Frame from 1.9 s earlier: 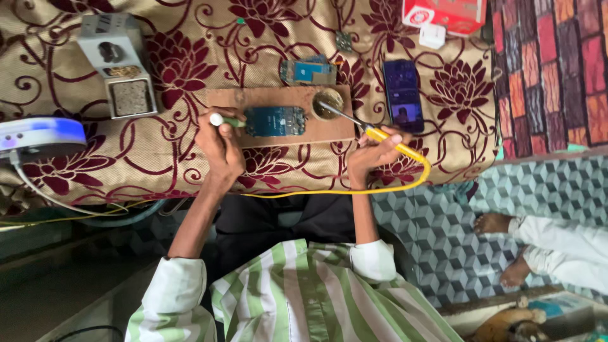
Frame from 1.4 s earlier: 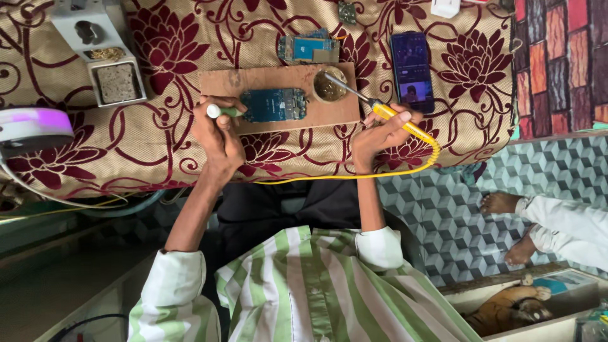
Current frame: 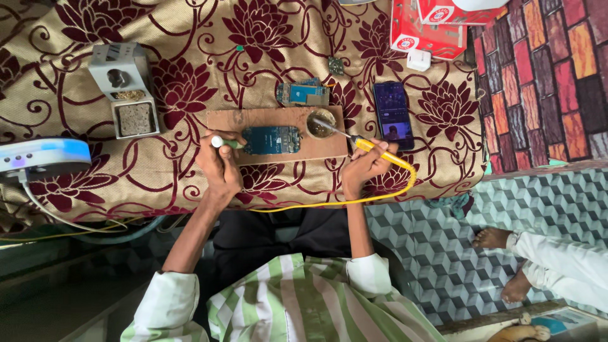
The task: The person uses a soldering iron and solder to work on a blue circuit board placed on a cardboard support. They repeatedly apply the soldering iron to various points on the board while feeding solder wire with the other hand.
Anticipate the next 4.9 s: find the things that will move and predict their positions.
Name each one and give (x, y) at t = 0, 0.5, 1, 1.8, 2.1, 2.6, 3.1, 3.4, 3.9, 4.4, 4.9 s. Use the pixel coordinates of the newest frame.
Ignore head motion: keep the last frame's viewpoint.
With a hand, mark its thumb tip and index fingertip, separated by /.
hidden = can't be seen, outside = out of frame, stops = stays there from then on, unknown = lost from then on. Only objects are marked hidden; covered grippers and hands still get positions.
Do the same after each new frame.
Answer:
yellow soldering iron: (364, 144) (377, 156) (369, 150) (369, 155) (365, 155) (357, 149) (356, 151) (357, 150) (349, 173) (358, 159) (349, 156)
green screwdriver with white cap: (227, 143) (235, 146) (225, 138) (246, 134) (227, 128) (235, 115) (260, 110) (257, 113) (220, 128) (214, 132) (215, 135)
left hand: (228, 146)/(229, 138) (234, 146)/(235, 141) (220, 139)/(225, 133) (236, 142)/(244, 129) (221, 135)/(230, 125) (229, 122)/(240, 114) (250, 122)/(263, 112) (247, 119)/(260, 114) (214, 128)/(222, 128) (211, 133)/(216, 131) (213, 136)/(216, 134)
right hand: (386, 143)/(373, 144) (404, 160)/(378, 167) (401, 154)/(372, 160) (399, 157)/(377, 151) (396, 159)/(372, 152) (384, 164)/(368, 146) (384, 165)/(365, 146) (382, 165)/(364, 142) (362, 184)/(355, 167) (379, 168)/(363, 156) (355, 164)/(356, 152)

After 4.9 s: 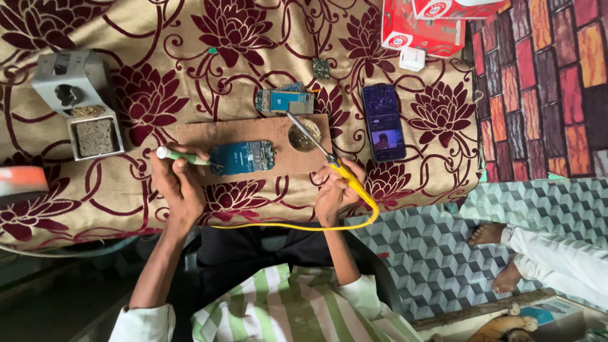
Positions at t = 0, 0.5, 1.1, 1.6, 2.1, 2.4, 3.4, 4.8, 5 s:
right hand: (344, 177)/(345, 161) (368, 173)/(351, 161) (369, 157)/(353, 160) (365, 162)/(350, 162) (366, 163)/(350, 164) (365, 163)/(347, 165) stops

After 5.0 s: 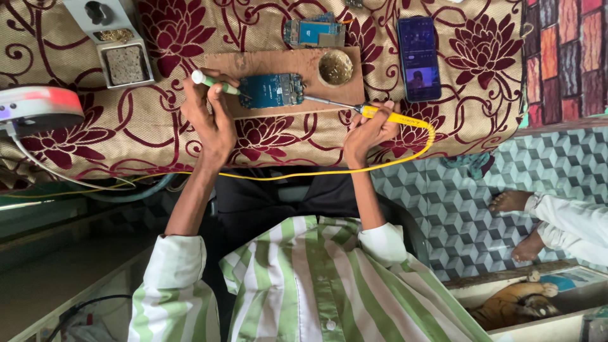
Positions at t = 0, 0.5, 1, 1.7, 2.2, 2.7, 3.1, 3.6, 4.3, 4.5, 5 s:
yellow soldering iron: (370, 112) (364, 112) (365, 113) (356, 68) (366, 74) (384, 85) (354, 107) (341, 119) (328, 119) (327, 109) (328, 73)
green screwdriver with white cap: (216, 84) (214, 82) (216, 80) (211, 69) (208, 64) (205, 67) (210, 68) (210, 63) (210, 66) stops
left hand: (215, 80)/(216, 74) (213, 77)/(215, 72) (213, 76)/(216, 73) (207, 66)/(211, 60) (209, 68)/(211, 58) (205, 67)/(207, 61) (206, 67)/(206, 60) (207, 67)/(208, 55) (206, 66)/(209, 57) (208, 64)/(208, 58) (209, 68)/(211, 64)
right hand: (392, 104)/(375, 110) (386, 101)/(368, 107) (385, 102)/(371, 112) (359, 56)/(369, 76) (344, 68)/(360, 82) (375, 95)/(391, 80) (358, 110)/(358, 102) (335, 119)/(343, 112) (321, 114)/(332, 109) (316, 98)/(328, 107) (315, 53)/(328, 73)

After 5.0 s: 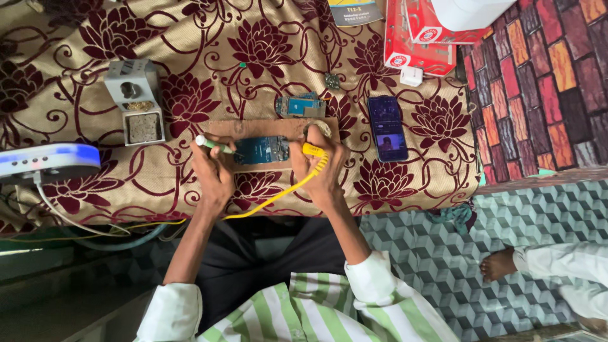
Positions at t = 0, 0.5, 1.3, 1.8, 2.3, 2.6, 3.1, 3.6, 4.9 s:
yellow soldering iron: (309, 149) (310, 131) (314, 149) (313, 151) (358, 189) (340, 189) (307, 191) (316, 171) (315, 113)
right hand: (299, 135)/(309, 149) (295, 121)/(305, 122) (301, 144)/(314, 149) (302, 144)/(314, 144) (362, 197)/(362, 185) (338, 197)/(346, 185) (304, 197)/(311, 184) (318, 170)/(320, 174) (307, 103)/(320, 114)

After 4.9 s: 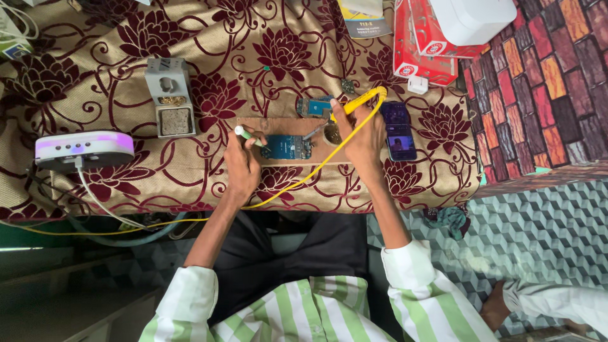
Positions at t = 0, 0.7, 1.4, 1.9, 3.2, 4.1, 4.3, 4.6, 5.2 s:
yellow soldering iron: (339, 114) (339, 128) (360, 141) (348, 197) (340, 176) (340, 155) (343, 156) (342, 168) (341, 184)
right hand: (334, 105)/(343, 116) (330, 131)/(336, 129) (354, 142)/(355, 134) (350, 203)/(352, 191) (344, 171)/(342, 172) (337, 147)/(345, 142) (344, 148)/(349, 145) (342, 163)/(347, 157) (343, 179)/(344, 177)

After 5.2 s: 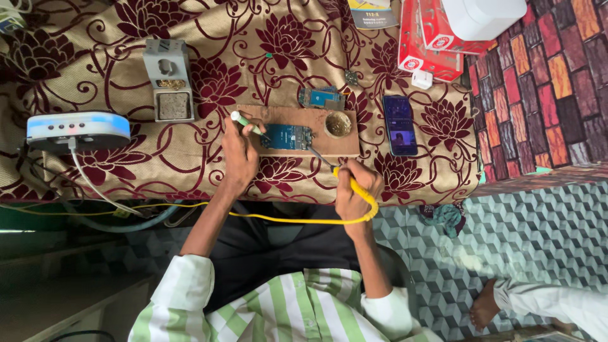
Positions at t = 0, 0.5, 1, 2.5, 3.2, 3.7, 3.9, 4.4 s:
yellow soldering iron: (342, 175) (337, 185) (357, 192) (358, 132) (362, 155) (368, 157) (366, 156) (359, 176)
right hand: (344, 170)/(345, 168) (339, 180)/(342, 189) (351, 197)/(364, 189) (364, 119)/(365, 129) (375, 151)/(367, 161) (371, 157)/(374, 157) (369, 155)/(372, 155) (362, 185)/(367, 171)

